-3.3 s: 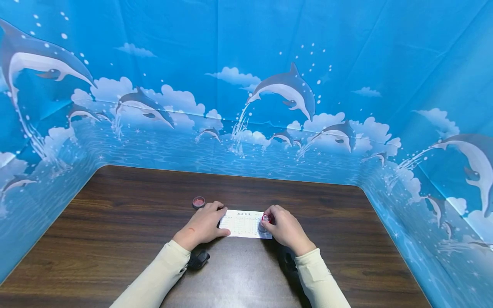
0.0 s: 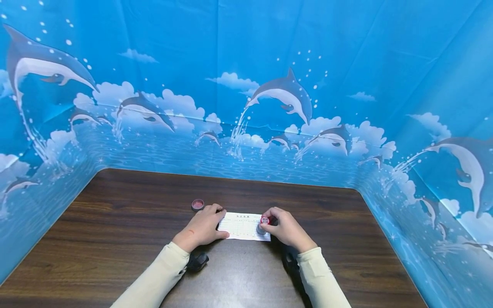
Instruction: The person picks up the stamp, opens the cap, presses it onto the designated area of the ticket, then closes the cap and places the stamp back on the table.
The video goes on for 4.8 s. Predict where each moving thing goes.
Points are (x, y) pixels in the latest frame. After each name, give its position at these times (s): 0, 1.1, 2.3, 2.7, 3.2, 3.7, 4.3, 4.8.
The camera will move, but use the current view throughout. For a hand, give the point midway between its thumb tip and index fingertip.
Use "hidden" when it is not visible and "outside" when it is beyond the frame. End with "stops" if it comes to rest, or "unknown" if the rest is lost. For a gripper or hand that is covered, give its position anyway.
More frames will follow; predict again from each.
red-handled stamp: (263, 224) (264, 224) (272, 205) stops
translucent round stamp cap: (197, 204) (197, 204) (197, 204) (197, 204) (197, 204) (198, 204) (196, 203) (188, 201)
left hand: (222, 223) (222, 222) (222, 222) (223, 222) (216, 209) (194, 203) (192, 203) (185, 201)
right hand: (256, 225) (255, 225) (271, 207) stops

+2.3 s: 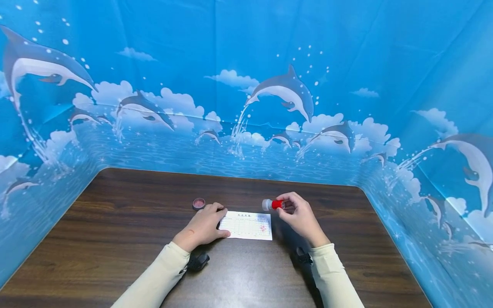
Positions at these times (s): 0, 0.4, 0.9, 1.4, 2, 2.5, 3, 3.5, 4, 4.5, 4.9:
translucent round stamp cap: (199, 204) (199, 204) (198, 203) (198, 203) (196, 203) (188, 200) (183, 199) (181, 199) (181, 197) (187, 189) (198, 184)
left hand: (223, 221) (223, 221) (217, 208) (195, 202) (193, 202) (185, 200) (179, 199) (178, 198) (178, 197) (183, 189) (198, 184)

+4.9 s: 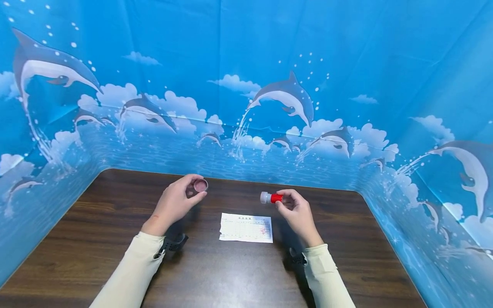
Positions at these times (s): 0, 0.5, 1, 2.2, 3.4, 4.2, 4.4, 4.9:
red-handled stamp: (271, 198) (268, 197) (264, 196) (250, 202) (252, 203) (254, 203) (254, 202) (267, 197)
translucent round stamp cap: (200, 186) (214, 186) (221, 193) (235, 202) (240, 202) (242, 203) (242, 202) (257, 197)
left hand: (199, 186) (214, 185) (221, 194) (232, 205) (235, 202) (235, 204) (234, 203) (225, 217)
right hand: (271, 199) (266, 197) (264, 197) (250, 206) (250, 206) (251, 205) (252, 204) (266, 198)

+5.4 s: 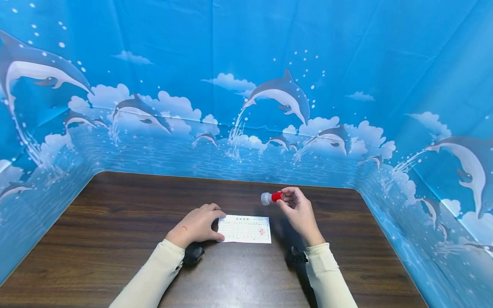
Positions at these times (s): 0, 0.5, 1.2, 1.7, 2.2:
red-handled stamp: (273, 198) (283, 203) (286, 208) (285, 211) hidden
translucent round stamp cap: (266, 198) (279, 208) (282, 214) (282, 217) hidden
right hand: (273, 197) (278, 199) (280, 204) (280, 209) unknown

